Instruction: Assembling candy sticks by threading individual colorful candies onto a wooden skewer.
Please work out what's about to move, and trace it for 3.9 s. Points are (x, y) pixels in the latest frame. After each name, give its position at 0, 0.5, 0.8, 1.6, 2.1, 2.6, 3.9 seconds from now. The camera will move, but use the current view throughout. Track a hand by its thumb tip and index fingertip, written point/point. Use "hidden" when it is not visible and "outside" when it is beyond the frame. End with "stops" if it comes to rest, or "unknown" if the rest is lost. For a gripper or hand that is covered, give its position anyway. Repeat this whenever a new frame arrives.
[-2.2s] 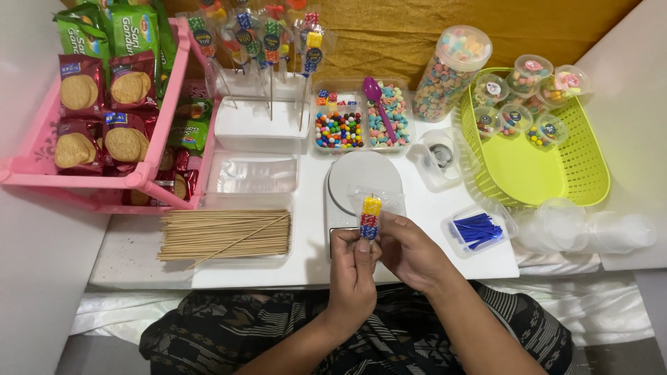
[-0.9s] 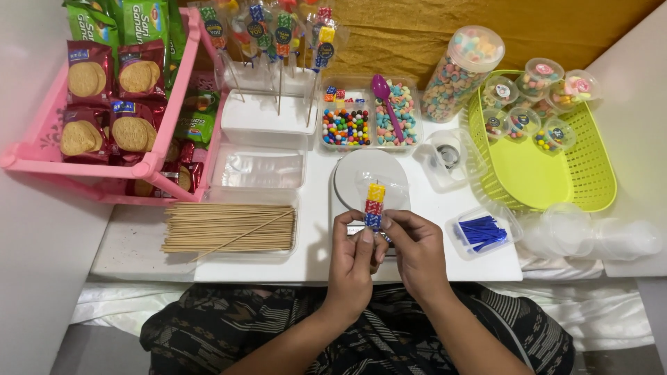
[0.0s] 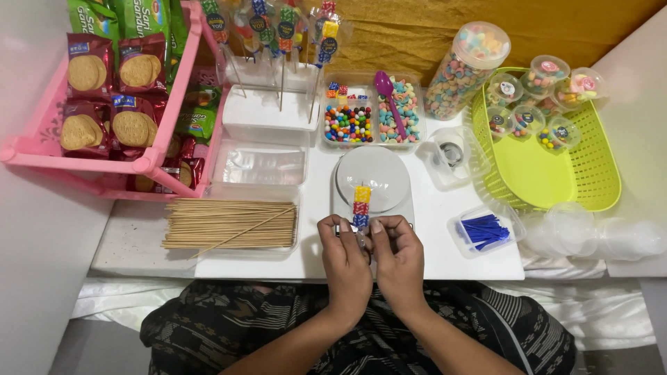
candy skewer in clear wrapper: (361, 209) (360, 204) (362, 205) (367, 199) (361, 208) (378, 207) (376, 166)
left hand: (345, 224)/(352, 224) (354, 221)/(369, 215) (353, 222)/(359, 227) (358, 222)/(364, 225) (348, 223)/(349, 231) (363, 230)/(359, 229) (356, 186)/(359, 185)
right hand: (374, 224)/(369, 228) (371, 222)/(369, 216) (372, 224)/(371, 223) (369, 224)/(372, 218) (364, 230)/(367, 228) (374, 229)/(379, 230) (373, 187)/(377, 189)

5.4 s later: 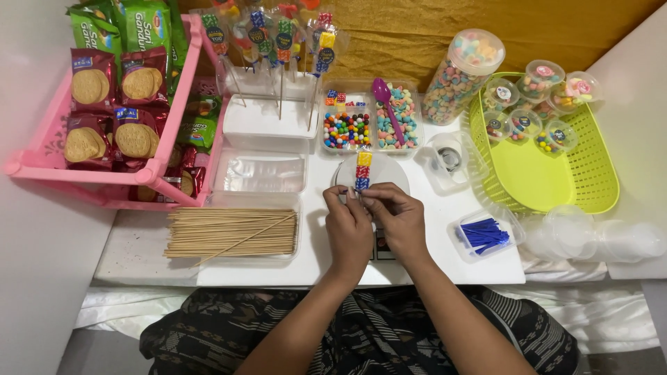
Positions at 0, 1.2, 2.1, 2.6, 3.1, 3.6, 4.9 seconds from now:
left hand: (346, 194)/(350, 192) (357, 196)/(359, 192) (357, 185)/(366, 186) (358, 182)/(366, 198) (356, 196)/(358, 197) (358, 190)/(361, 190) (359, 202)/(354, 191)

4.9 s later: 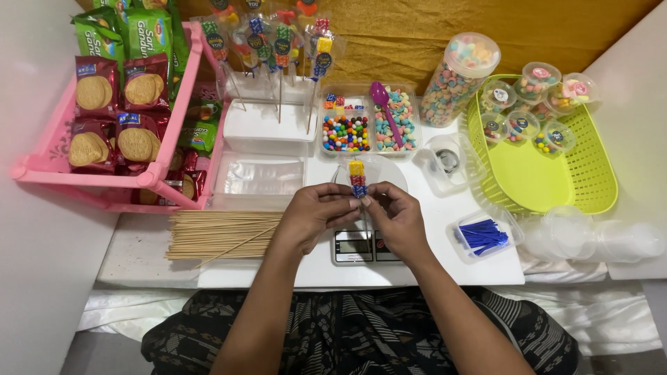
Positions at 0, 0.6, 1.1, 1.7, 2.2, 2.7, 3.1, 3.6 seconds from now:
candy skewer in clear wrapper: (357, 181) (365, 173) (365, 180) (362, 178) (365, 179) (364, 179) (367, 172) (369, 172)
left hand: (359, 204)/(354, 193) (356, 204)/(339, 178) (354, 189)/(359, 197) (353, 205)/(354, 201) (354, 197)/(358, 204) (356, 200)/(358, 200) (356, 193)/(360, 193) (344, 184)/(354, 201)

